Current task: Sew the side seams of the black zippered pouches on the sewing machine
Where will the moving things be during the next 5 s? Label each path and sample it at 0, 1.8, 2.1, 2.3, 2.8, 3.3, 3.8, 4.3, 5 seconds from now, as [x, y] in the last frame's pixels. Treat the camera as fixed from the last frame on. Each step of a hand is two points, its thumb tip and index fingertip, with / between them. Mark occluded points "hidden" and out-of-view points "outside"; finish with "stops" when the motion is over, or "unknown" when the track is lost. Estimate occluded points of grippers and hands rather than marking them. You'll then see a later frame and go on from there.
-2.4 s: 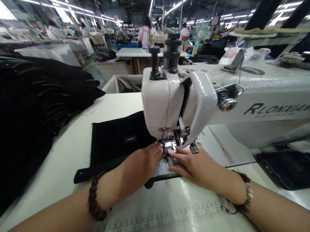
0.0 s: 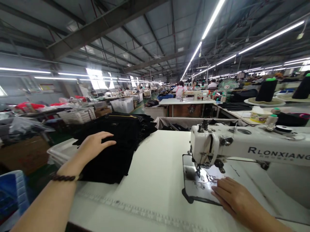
black zippered pouch: [110, 132] outside outside outside outside outside outside outside outside
left hand: [118, 138]/[117, 135] outside/[154, 210] unknown
right hand: [215, 191]/[213, 195] outside outside outside outside outside outside outside outside

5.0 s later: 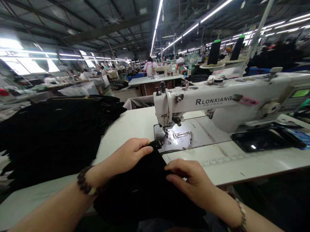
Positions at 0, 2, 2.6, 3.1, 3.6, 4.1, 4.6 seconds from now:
black zippered pouch: [145, 190] [149, 155] [146, 155] [139, 151] [141, 145] stops
left hand: [153, 148]/[148, 157] [163, 129]/[167, 130] [163, 130]/[166, 130] [163, 146]/[167, 144] [161, 141]/[166, 140] [168, 153]/[166, 139] [169, 152]/[166, 139]
right hand: [169, 177]/[168, 175] [170, 152]/[170, 155] [169, 150]/[170, 154] [170, 153]/[170, 156] [170, 145]/[170, 147] [172, 145]/[170, 145] [171, 147]/[169, 148]

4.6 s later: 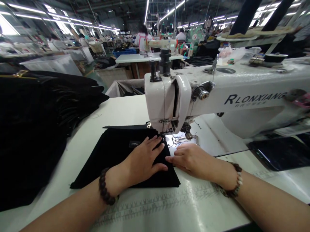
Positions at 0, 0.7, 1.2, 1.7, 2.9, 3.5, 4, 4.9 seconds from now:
black zippered pouch: [126, 157] [135, 155] [137, 159] [134, 158] [136, 156] [131, 156] stops
left hand: [167, 168]/[163, 146] [151, 145]/[152, 150] unknown
right hand: [170, 163]/[167, 161] [174, 148]/[180, 144] [177, 171]/[174, 169] [173, 170]/[171, 161] [171, 182]/[176, 170] [180, 191]/[184, 186] [186, 199]/[179, 186] [192, 205]/[186, 189]

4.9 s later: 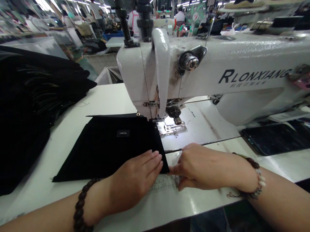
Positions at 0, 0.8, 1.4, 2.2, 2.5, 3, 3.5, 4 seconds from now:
black zippered pouch: [115, 146] [115, 149] [115, 148] [114, 148] [113, 145] [114, 138] [116, 123] [115, 114]
left hand: [154, 174]/[163, 166] [158, 178]/[165, 169] [159, 167]/[164, 162] [159, 178]/[167, 169] [155, 179]/[164, 168] [152, 169]/[162, 161] [148, 144]/[156, 140] [149, 128]/[154, 129]
right hand: [179, 189]/[174, 175] [181, 187]/[176, 175] [180, 188]/[173, 174] [182, 190]/[171, 171] [177, 192]/[171, 175] [173, 181]/[166, 166] [164, 157]/[161, 144] [161, 147]/[160, 140]

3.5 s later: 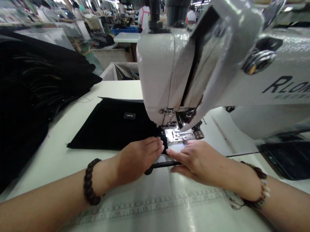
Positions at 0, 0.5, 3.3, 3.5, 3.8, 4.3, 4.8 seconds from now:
black zippered pouch: [121, 125] [120, 115] outside outside [133, 230] outside outside
left hand: [156, 154]/[164, 149] [157, 134]/[161, 135] unknown
right hand: [172, 169]/[168, 152] [169, 157]/[167, 147] unknown

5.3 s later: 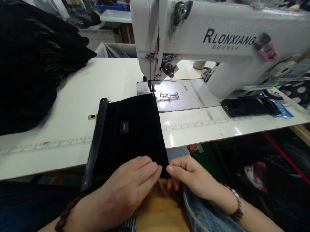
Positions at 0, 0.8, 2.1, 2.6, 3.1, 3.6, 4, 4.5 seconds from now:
black zippered pouch: [128, 137] [128, 135] [128, 95] [127, 83] [123, 76] [123, 78] [119, 116] [129, 123]
left hand: [154, 181]/[164, 172] [150, 181]/[163, 175] [149, 114]/[151, 119] [147, 102]/[149, 105] [147, 90]/[149, 94] [144, 93]/[148, 96] [143, 104]/[151, 102] [154, 106]/[157, 103]
right hand: [165, 169]/[173, 187] [184, 174]/[168, 175] [160, 117]/[162, 121] [158, 104]/[154, 103] [158, 103]/[154, 106] [159, 103]/[157, 107] [163, 107]/[163, 111] [162, 110]/[158, 113]

